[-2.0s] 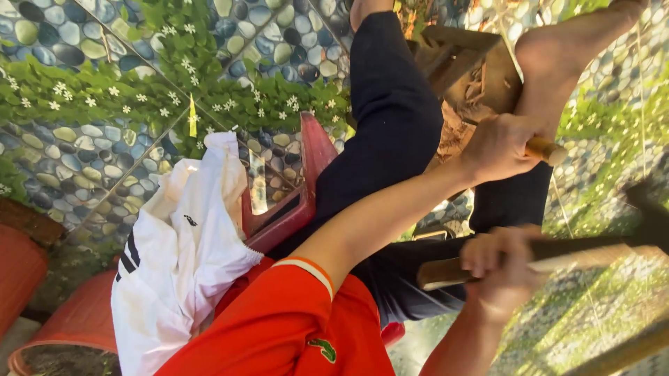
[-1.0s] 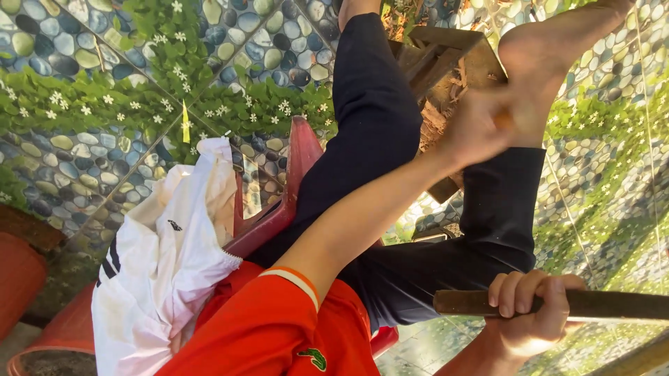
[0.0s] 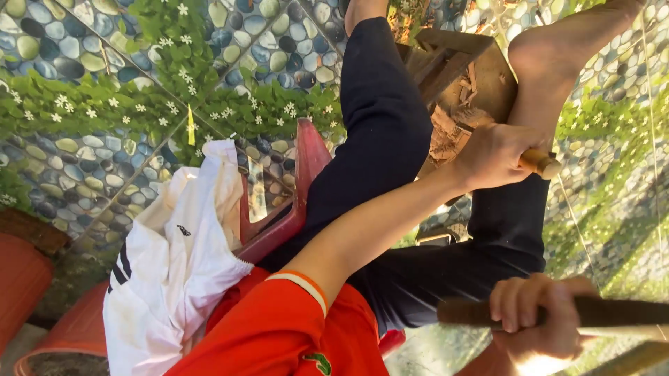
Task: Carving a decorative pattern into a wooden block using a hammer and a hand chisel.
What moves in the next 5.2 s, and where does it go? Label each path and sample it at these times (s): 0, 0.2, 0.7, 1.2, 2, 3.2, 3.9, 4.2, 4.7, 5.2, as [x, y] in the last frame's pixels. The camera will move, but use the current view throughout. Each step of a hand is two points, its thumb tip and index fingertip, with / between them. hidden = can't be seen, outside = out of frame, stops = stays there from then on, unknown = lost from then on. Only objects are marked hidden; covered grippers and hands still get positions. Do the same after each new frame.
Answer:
wooden-handled chisel: [521, 156] [525, 154] [518, 160] [516, 157] hidden [508, 76] [508, 77] [524, 110] [526, 143] [521, 136]
claw hammer with wooden handle: [587, 313] [549, 254] [569, 294] [539, 248] [587, 311] [588, 300] [585, 301] [591, 286] [613, 344] [569, 225]
right hand: [522, 263]/[528, 290] [512, 259]/[512, 293] [520, 256]/[515, 289] [522, 266]/[508, 292] [574, 292]/[561, 304] [567, 280]/[556, 297] [566, 281]/[554, 295] [563, 267]/[555, 286] [604, 317]/[563, 327] [526, 233]/[528, 258]

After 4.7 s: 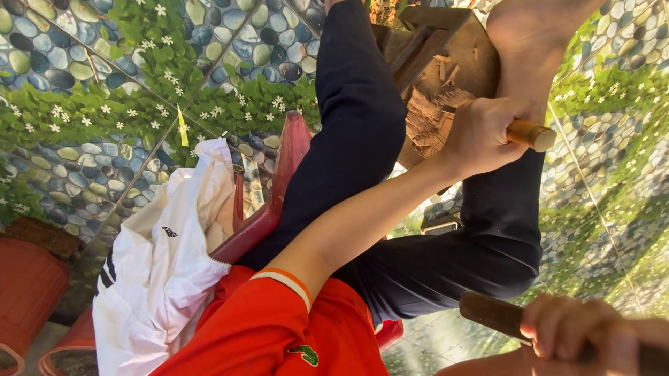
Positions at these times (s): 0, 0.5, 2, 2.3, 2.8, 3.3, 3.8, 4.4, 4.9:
wooden-handled chisel: [508, 129] [502, 122] [509, 128] [502, 168] [512, 135] [520, 132] [533, 120] [526, 129] [520, 123]
claw hammer with wooden handle: [596, 345] [543, 219] [534, 228] [589, 293] [599, 305] [598, 293] [563, 215] [543, 214] [572, 245]
left hand: [521, 130]/[515, 137] [525, 124]/[507, 132] [526, 125]/[513, 132] [515, 155]/[509, 157] [529, 138]/[523, 141] [539, 130]/[538, 129] [554, 123]/[548, 119] [545, 128]/[540, 129] [539, 125]/[522, 132]
right hand: [585, 316]/[545, 325] [500, 229]/[501, 256] [515, 235]/[520, 271] [562, 268]/[550, 289] [575, 280]/[566, 301] [575, 270]/[563, 290] [519, 222]/[518, 245] [498, 221]/[504, 241] [503, 218]/[505, 244]

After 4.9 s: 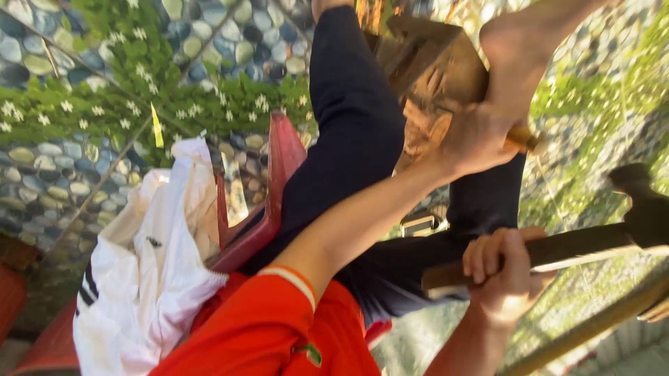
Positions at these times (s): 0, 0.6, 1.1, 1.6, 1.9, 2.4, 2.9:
wooden-handled chisel: [504, 133] [503, 141] [499, 141] [501, 153] [494, 139] [381, 87] [385, 91]
claw hammer with wooden handle: [559, 251] [585, 301] [559, 287] [538, 249] [558, 327] [530, 308] [526, 302]
left hand: [520, 136]/[505, 141] [519, 140]/[514, 144] [511, 141]/[505, 144] [517, 149]/[507, 151] [515, 137]/[498, 143] [396, 137]/[418, 86] [384, 134]/[407, 94]
right hand: [496, 225]/[499, 250] [538, 268]/[540, 281] [505, 255]/[513, 262] [486, 237]/[487, 259] [537, 302]/[523, 319] [516, 293]/[504, 306] [510, 286]/[498, 298]

